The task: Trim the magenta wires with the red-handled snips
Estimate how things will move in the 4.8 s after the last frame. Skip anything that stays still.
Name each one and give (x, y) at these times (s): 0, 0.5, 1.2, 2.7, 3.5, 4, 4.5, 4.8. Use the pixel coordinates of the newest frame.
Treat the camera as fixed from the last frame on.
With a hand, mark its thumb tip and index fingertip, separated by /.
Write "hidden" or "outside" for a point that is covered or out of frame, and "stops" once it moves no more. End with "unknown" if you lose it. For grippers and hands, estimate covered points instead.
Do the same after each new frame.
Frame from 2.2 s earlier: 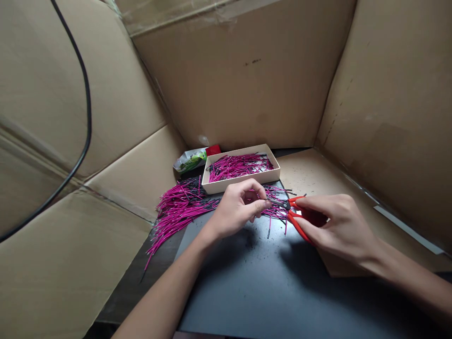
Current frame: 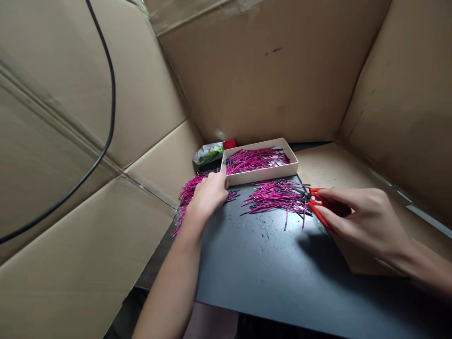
left hand: (225, 195)/(228, 195) (250, 214)/(247, 212) (238, 215)/(241, 216) (256, 192)/(261, 193) (253, 194)/(259, 194) (266, 196)/(269, 198) (269, 196)/(267, 200) (273, 196)/(271, 199)

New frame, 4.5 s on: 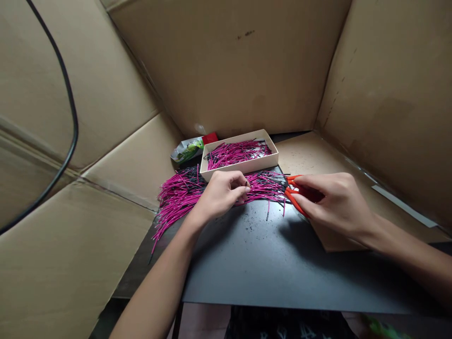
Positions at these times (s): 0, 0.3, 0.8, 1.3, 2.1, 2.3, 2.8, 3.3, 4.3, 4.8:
red-handled snips: (291, 189) (290, 191) (288, 197) stops
magenta wire with black tip: (250, 188) (255, 189) (263, 191) (264, 192) (266, 193) (266, 192) stops
left hand: (250, 190)/(249, 194) (253, 190)/(252, 193) (261, 192)/(262, 196) (263, 194)/(264, 200) (266, 195)/(269, 199) (266, 195)/(269, 201) (264, 192)/(266, 201) (265, 193)/(270, 197) (263, 191)/(270, 195) (262, 191)/(272, 193)
right hand: (292, 194)/(287, 190) (292, 197)/(289, 196) (291, 202)/(286, 198) (290, 204)/(286, 200) (292, 203)/(286, 200) stops

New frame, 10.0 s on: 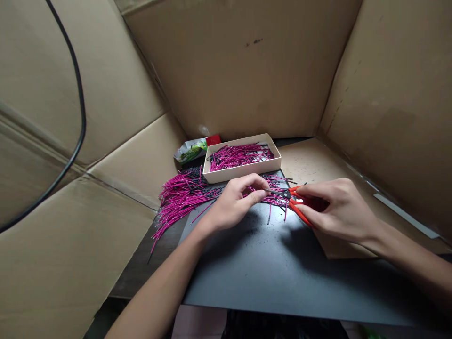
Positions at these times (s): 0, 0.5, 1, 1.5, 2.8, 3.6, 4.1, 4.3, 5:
left hand: (267, 192)/(270, 193) (267, 192)/(270, 194) (267, 192)/(271, 194) (267, 192)/(271, 194) (265, 191)/(270, 193) (217, 200)/(217, 202) (235, 189)/(229, 198) (247, 186)/(242, 193) (239, 187)/(242, 190)

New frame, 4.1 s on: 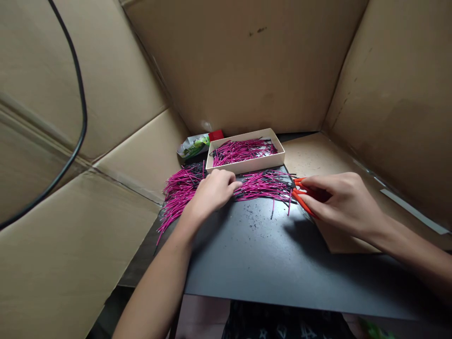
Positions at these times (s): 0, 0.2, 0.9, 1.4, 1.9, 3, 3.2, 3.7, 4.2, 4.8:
magenta wire with black tip: hidden hidden hidden (262, 176) (269, 184) stops
left hand: (238, 184)/(232, 193) (249, 180)/(244, 188) (241, 182)/(244, 184) (262, 179)/(263, 181) (267, 186)/(270, 192) (268, 187)/(268, 191) (267, 186)/(269, 190) (268, 186)/(271, 191) stops
right hand: (300, 195)/(303, 199) (298, 195)/(301, 198) (300, 195)/(303, 199) (301, 195)/(298, 195) stops

